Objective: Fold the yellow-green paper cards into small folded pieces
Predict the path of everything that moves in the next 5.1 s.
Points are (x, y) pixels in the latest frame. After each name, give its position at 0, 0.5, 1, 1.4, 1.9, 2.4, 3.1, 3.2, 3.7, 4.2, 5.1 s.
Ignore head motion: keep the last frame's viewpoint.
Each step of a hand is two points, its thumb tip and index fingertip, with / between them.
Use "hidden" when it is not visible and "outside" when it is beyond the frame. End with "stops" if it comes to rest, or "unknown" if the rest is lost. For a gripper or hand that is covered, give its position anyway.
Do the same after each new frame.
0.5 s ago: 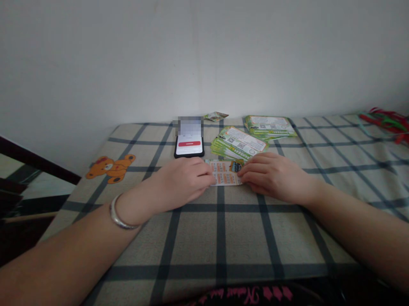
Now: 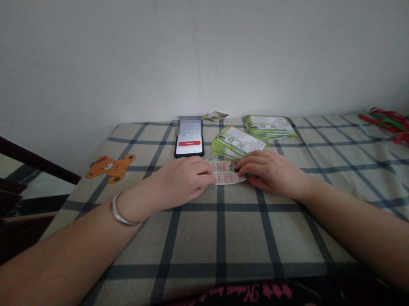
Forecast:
yellow-green printed paper card: (226, 173) (233, 172) (236, 174) (237, 175) (237, 175) (235, 176) (232, 177) (232, 177) (233, 176) (233, 175) (230, 182)
left hand: (206, 184)/(212, 185) (212, 191)/(224, 180) (214, 194)/(226, 184) (212, 196)/(230, 187) (213, 196)/(229, 187) (211, 192)/(223, 180) (208, 188)/(219, 171) (208, 188)/(220, 171) (212, 189)/(222, 176) (214, 186)/(224, 176) (219, 182)/(220, 176)
right hand: (248, 177)/(239, 177) (253, 182)/(246, 182) (255, 187)/(250, 190) (251, 187)/(247, 188) (246, 183)/(251, 180) (247, 185)/(239, 176) (241, 182)/(229, 173) (241, 181)/(228, 172) (241, 179)/(227, 171) (238, 180)/(227, 166) (237, 191)/(226, 178)

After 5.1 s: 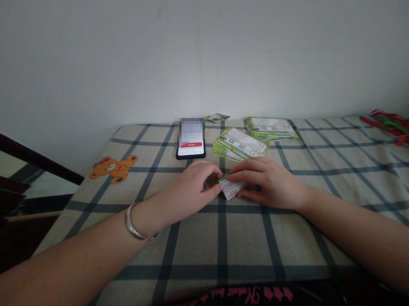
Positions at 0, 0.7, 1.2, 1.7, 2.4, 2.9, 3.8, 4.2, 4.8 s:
left hand: (221, 185)/(222, 179) (219, 180)/(221, 178) (220, 180)/(220, 177) (218, 180)/(220, 177) (216, 177)/(218, 173) (217, 176)/(217, 177) (218, 178)/(216, 179) (217, 177)/(217, 177) (214, 174)/(216, 175)
right hand: (239, 194)/(229, 181) (239, 178)/(235, 164) (237, 179)/(240, 179) (236, 181)/(237, 175) (236, 179)/(239, 174) (236, 179)/(240, 177) (235, 179)/(236, 176) (235, 178)/(239, 178) (234, 178)/(234, 172)

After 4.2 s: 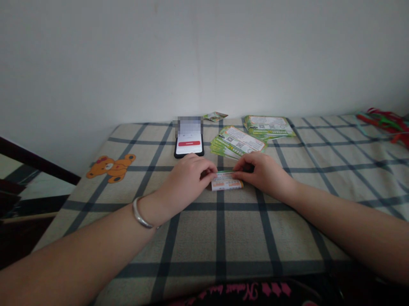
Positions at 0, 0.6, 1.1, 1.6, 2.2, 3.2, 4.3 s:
left hand: (215, 175)/(215, 174) (212, 171)/(214, 172) (214, 170)/(217, 171) (216, 168)/(217, 165) (215, 170)/(219, 169) (215, 168)/(217, 166) (215, 168)/(215, 168)
right hand: (233, 175)/(237, 175) (232, 175)/(232, 170) (237, 172)/(237, 169) (235, 171)/(238, 167) (232, 173)/(237, 172) (235, 169)/(234, 166) (235, 167)/(237, 165)

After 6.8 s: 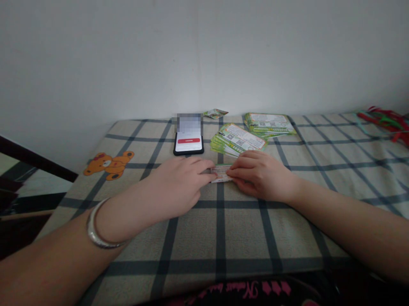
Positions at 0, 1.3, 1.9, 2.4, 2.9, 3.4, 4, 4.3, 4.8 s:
left hand: (198, 186)/(217, 177) (198, 186)/(220, 180) (202, 189)/(223, 179) (202, 191)/(220, 181) (204, 189)/(221, 184) (203, 189)/(219, 186) (203, 188)/(216, 186) (202, 188)/(218, 185) (199, 189)/(215, 187)
right hand: (234, 180)/(229, 179) (236, 181)/(226, 177) (235, 180)/(225, 175) (234, 178)/(228, 174) (235, 184)/(227, 181) (235, 188)/(224, 183) (232, 189)/(219, 183) (235, 188)/(227, 185) (247, 186)/(238, 188)

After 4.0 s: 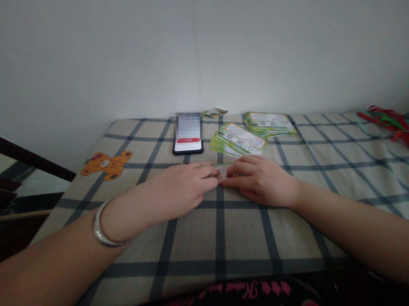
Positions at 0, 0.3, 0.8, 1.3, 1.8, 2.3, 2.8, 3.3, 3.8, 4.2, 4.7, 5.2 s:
left hand: (204, 188)/(217, 187) (202, 188)/(219, 185) (200, 189)/(216, 188) (197, 186)/(211, 188) (198, 182)/(209, 190) (205, 178)/(209, 178) (212, 181)/(216, 162) (213, 176)/(218, 158) (215, 174)/(223, 168) (219, 178)/(224, 176) (219, 178)/(222, 169) (212, 170)/(215, 163)
right hand: (233, 189)/(220, 183) (236, 188)/(228, 185) (248, 186)/(239, 188) (253, 186)/(242, 189) (252, 183)/(242, 188) (237, 183)/(235, 173) (236, 180)/(229, 159) (238, 171)/(229, 158) (244, 165)/(237, 162) (246, 165)/(239, 164) (243, 169)/(236, 167) (240, 183)/(231, 181)

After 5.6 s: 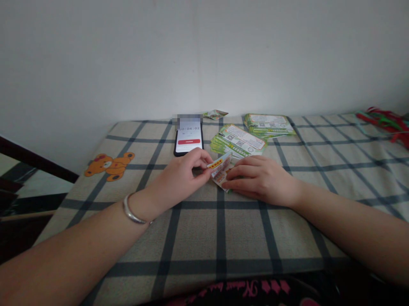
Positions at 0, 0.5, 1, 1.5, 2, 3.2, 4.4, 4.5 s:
left hand: (210, 171)/(211, 165) (208, 174)/(220, 168) (213, 180)/(220, 178) (219, 185)/(225, 185) (222, 188)/(226, 190) (219, 188)/(224, 189) (218, 189)/(228, 186) (217, 188)/(228, 185)
right hand: (235, 190)/(223, 185) (239, 187)/(231, 190) (244, 187)/(233, 191) (239, 180)/(232, 181) (234, 176)/(231, 173) (236, 178)/(233, 178) stops

